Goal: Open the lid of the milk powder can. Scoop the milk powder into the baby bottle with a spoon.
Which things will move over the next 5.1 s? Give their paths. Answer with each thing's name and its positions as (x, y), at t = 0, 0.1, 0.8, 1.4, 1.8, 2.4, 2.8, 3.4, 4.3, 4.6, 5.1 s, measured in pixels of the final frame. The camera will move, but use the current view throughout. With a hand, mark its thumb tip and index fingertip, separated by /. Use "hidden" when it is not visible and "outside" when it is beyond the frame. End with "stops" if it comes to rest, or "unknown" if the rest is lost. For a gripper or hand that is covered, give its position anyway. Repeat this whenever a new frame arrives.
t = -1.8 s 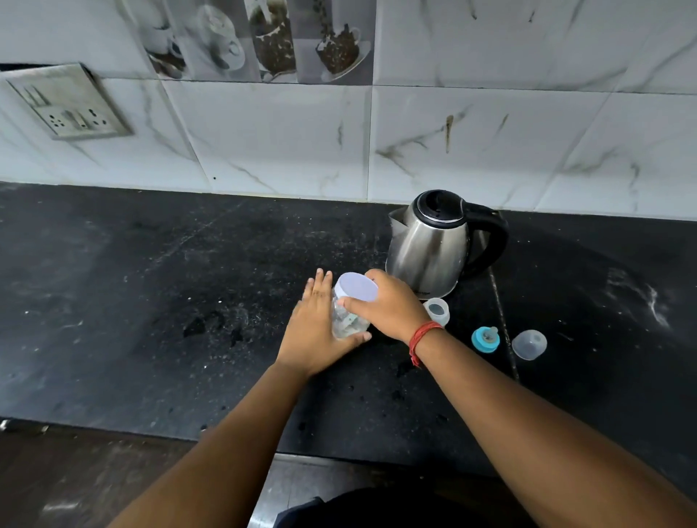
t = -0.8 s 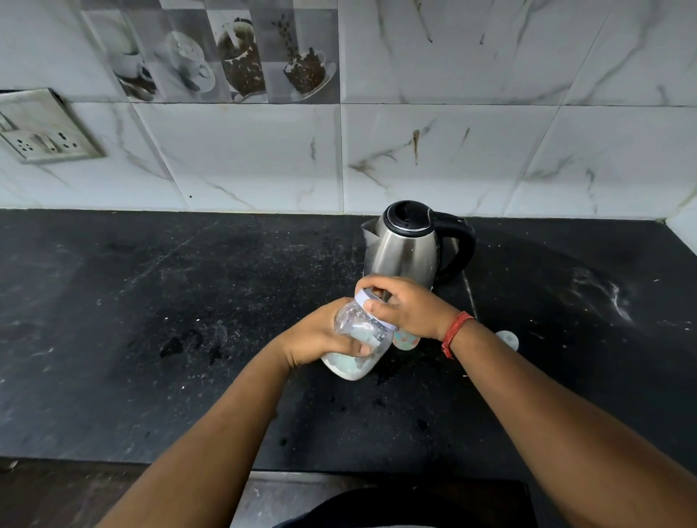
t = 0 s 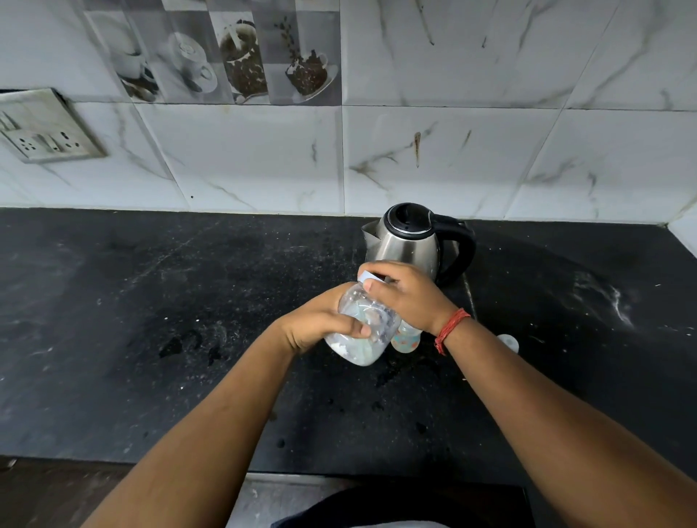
clear milk powder jar: (362, 327) (361, 327) (356, 313) (358, 317) (358, 315) (300, 318) (297, 328) (293, 331) (290, 324) (307, 323) (322, 313)
lavender jar lid: (372, 281) (372, 280) (364, 272) (367, 277) (357, 270) (346, 319) (343, 332) (333, 333) hidden hidden (347, 340)
small mint-green measuring spoon: hidden hidden hidden hidden hidden (293, 308) (291, 320) (288, 320) (295, 325) (302, 320) (314, 312)
left hand: (370, 330)/(381, 302) (370, 327)/(385, 303) (358, 317)/(366, 287) (362, 326)/(364, 288) (362, 329)/(362, 284) (310, 345)/(291, 297) (307, 357)/(289, 309) (305, 355)/(270, 306) (313, 348)/(288, 305) (325, 346)/(307, 296) (346, 332)/(327, 283)
right hand: (365, 280)/(356, 278) (366, 278)/(354, 275) (365, 267)/(346, 248) (374, 276)/(354, 249) (359, 274)/(346, 252) (342, 328)/(363, 308) (342, 351)/(357, 326) (334, 334)/(341, 319) (312, 331)/(297, 318) (321, 330)/(306, 314) (337, 323)/(330, 310)

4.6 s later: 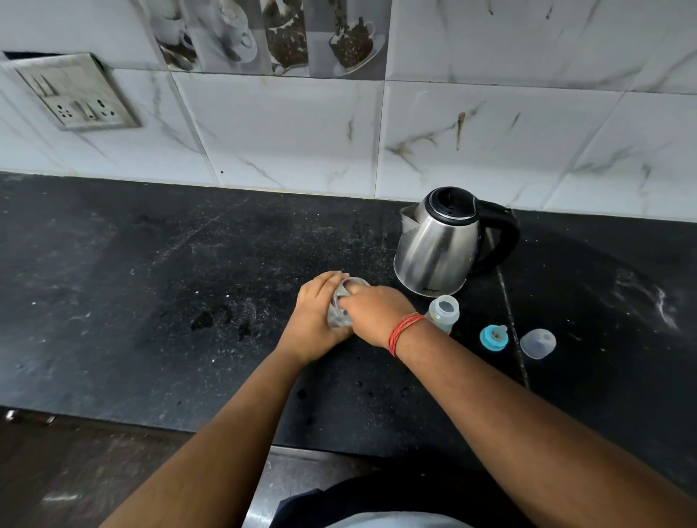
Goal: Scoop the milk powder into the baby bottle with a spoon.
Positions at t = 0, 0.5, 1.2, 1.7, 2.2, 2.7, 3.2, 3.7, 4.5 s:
clear milk powder jar: (341, 305) (359, 295) (366, 291) (376, 295) (362, 289) (347, 294) (332, 305) stops
small mint-green measuring spoon: (336, 301) (349, 294) (370, 282) (378, 297) (363, 299) (360, 290) (369, 286) (408, 274) (476, 293)
clear printed baby bottle: (442, 314) (442, 314) (442, 314) (442, 314) (442, 314) (442, 314) (442, 314) (442, 314) (458, 316)
left hand: (357, 329)/(341, 277) (382, 316)/(364, 265) (378, 315)/(357, 265) (390, 316)/(377, 269) (373, 316)/(352, 267) (367, 316)/(334, 272) (349, 326)/(322, 287) (373, 295)/(341, 249) (451, 330)/(450, 304)
right hand: (356, 312)/(340, 295) (371, 306)/(365, 293) (387, 286)/(395, 289) (393, 301)/(387, 293) (378, 299)/(378, 301) (378, 292)/(382, 304) (389, 291)/(388, 296) (428, 283)/(423, 287) (499, 302)/(493, 306)

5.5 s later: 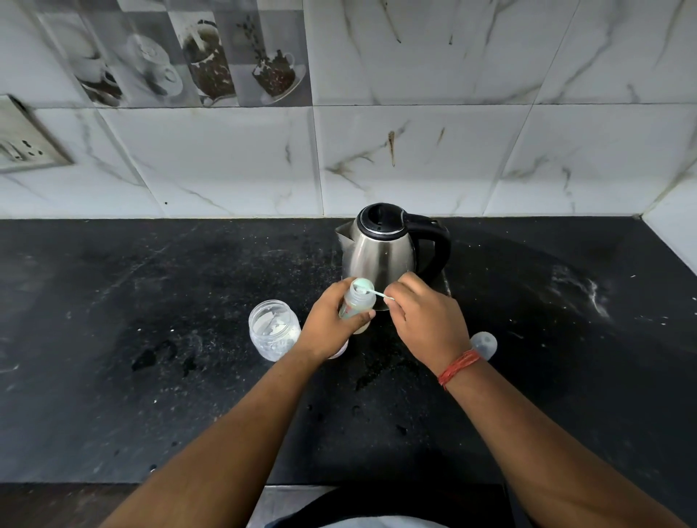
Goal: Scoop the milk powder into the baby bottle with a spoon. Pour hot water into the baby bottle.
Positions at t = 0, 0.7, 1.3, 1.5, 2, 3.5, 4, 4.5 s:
small mint-green measuring spoon: (370, 290) (409, 282) (412, 294) (380, 282) (280, 304) (280, 323) stops
clear printed baby bottle: (357, 305) (376, 319) (388, 330) (388, 330) (388, 330) (388, 330) (389, 330) (354, 297)
left hand: (372, 314)/(364, 282) (382, 333)/(381, 304) (391, 341)/(370, 298) (361, 319)/(347, 287) (278, 339)/(247, 298) (388, 334)/(376, 293) (397, 344)/(394, 319) (367, 313)/(356, 284)
right hand: (393, 293)/(395, 300) (431, 294)/(425, 296) (432, 304)/(427, 306) (399, 292)/(396, 294) (297, 300)/(294, 305) (439, 247)/(440, 239) (428, 250)/(432, 236) (427, 264)/(423, 250)

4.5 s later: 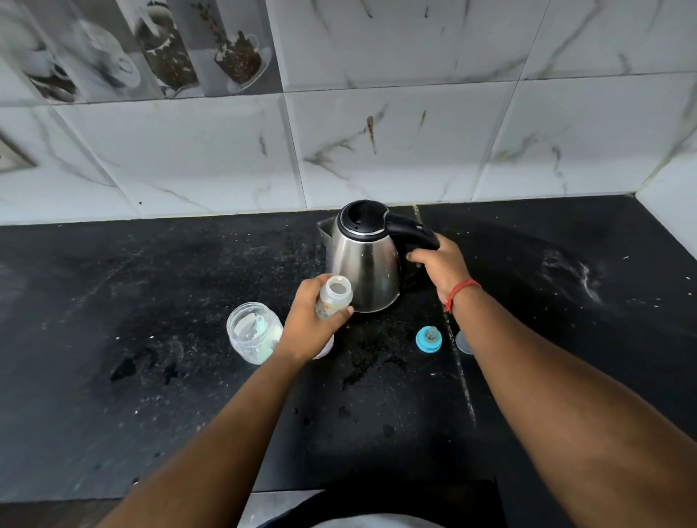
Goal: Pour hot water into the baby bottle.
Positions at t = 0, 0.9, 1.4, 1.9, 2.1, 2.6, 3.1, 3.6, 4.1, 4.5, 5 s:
clear printed baby bottle: (334, 297) (275, 257) (272, 278) (274, 293) (273, 298) (274, 297) (277, 291) (281, 290) (284, 289) (291, 299) (289, 298)
steel electric kettle with black handle: (365, 258) (359, 251) (355, 269) (353, 289) (350, 297) (340, 305) (337, 304) (329, 316) (338, 312) (348, 305) (343, 277)
left hand: (349, 312)/(337, 283) (298, 270)/(281, 238) (292, 289)/(278, 255) (299, 304)/(281, 268) (301, 309)/(285, 273) (302, 304)/(284, 270) (303, 301)/(283, 266) (306, 300)/(284, 264) (309, 298)/(289, 262) (312, 301)/(297, 271) (306, 305)/(293, 276)
right hand: (411, 258)/(407, 243) (418, 221)/(419, 208) (413, 211)/(416, 204) (407, 201)/(402, 193) (405, 197)/(398, 191) (406, 185)/(395, 180) (403, 171)/(391, 164) (401, 163)/(393, 161) (416, 167)/(410, 162) (437, 224)/(437, 212) (407, 259)/(403, 233)

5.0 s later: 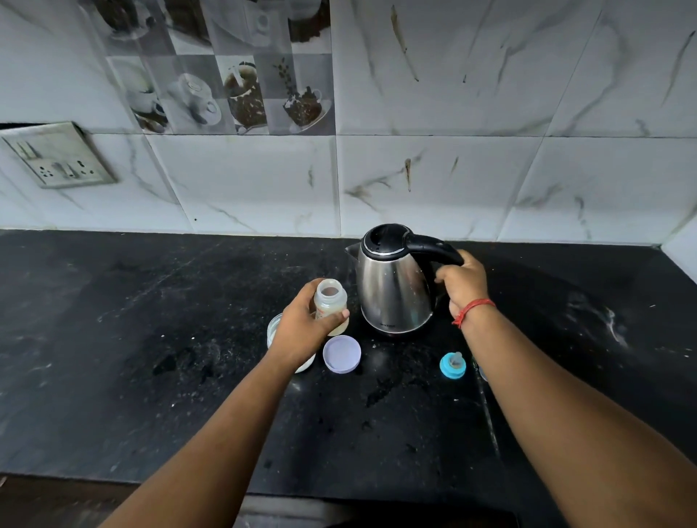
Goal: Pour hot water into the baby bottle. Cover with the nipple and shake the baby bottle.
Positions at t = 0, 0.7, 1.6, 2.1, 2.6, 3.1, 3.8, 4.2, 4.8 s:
clear printed baby bottle: (331, 306) (347, 304) (368, 317) (367, 311) (367, 292) (371, 291) (369, 290) (371, 288) (374, 285)
steel electric kettle with black handle: (392, 280) (404, 271) (398, 306) stops
bottle nipple with blue ring: (453, 365) (453, 365) (423, 321) (376, 282) (375, 258) (381, 257) (373, 257) (376, 255) (380, 250)
left hand: (344, 315)/(334, 288) (360, 316)/(353, 286) (381, 329)/(369, 299) (387, 314)/(373, 283) (385, 295)/(376, 264) (387, 293)/(380, 262) (388, 291)/(375, 257) (390, 287)/(378, 253) (391, 284)/(381, 251)
right hand: (437, 283)/(435, 259) (441, 291)/(447, 267) (418, 331)/(415, 310) (384, 297)/(357, 251) (354, 278)/(379, 223) (356, 272)/(382, 227) (379, 274)/(385, 227) (384, 269)/(387, 225) (372, 263)/(384, 223)

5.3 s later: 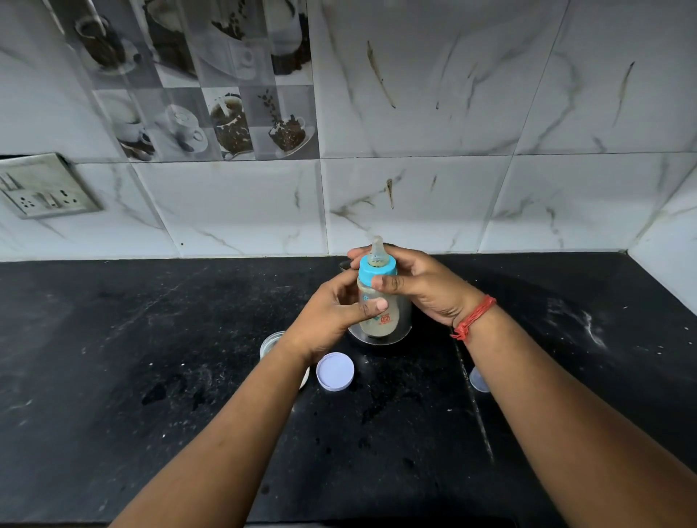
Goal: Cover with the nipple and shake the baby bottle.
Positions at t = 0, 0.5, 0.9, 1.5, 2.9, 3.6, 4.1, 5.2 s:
clear printed baby bottle: (378, 306) (379, 306) (372, 295) (378, 296) (373, 332) (358, 304) (355, 296) (392, 259)
bottle nipple with blue ring: (377, 267) (379, 262) (380, 252) (386, 253) (382, 304) (366, 285) (370, 273) (419, 219)
translucent baby bottle cap: (478, 380) (478, 380) hidden hidden (449, 325) (375, 269) (377, 260) (427, 205)
left hand: (386, 301)/(386, 274) (385, 298)/(389, 270) (388, 291)/(381, 259) (390, 290)/(383, 261) (390, 331)/(376, 300) (379, 307)/(366, 280) (379, 299)/(364, 270) (361, 242)/(339, 195)
right hand: (368, 282)/(355, 260) (366, 282)/(351, 259) (355, 268)/(357, 252) (358, 265)/(360, 256) (443, 326)/(452, 312) (369, 287)/(369, 250) (361, 281)/(377, 245) (395, 236)/(424, 187)

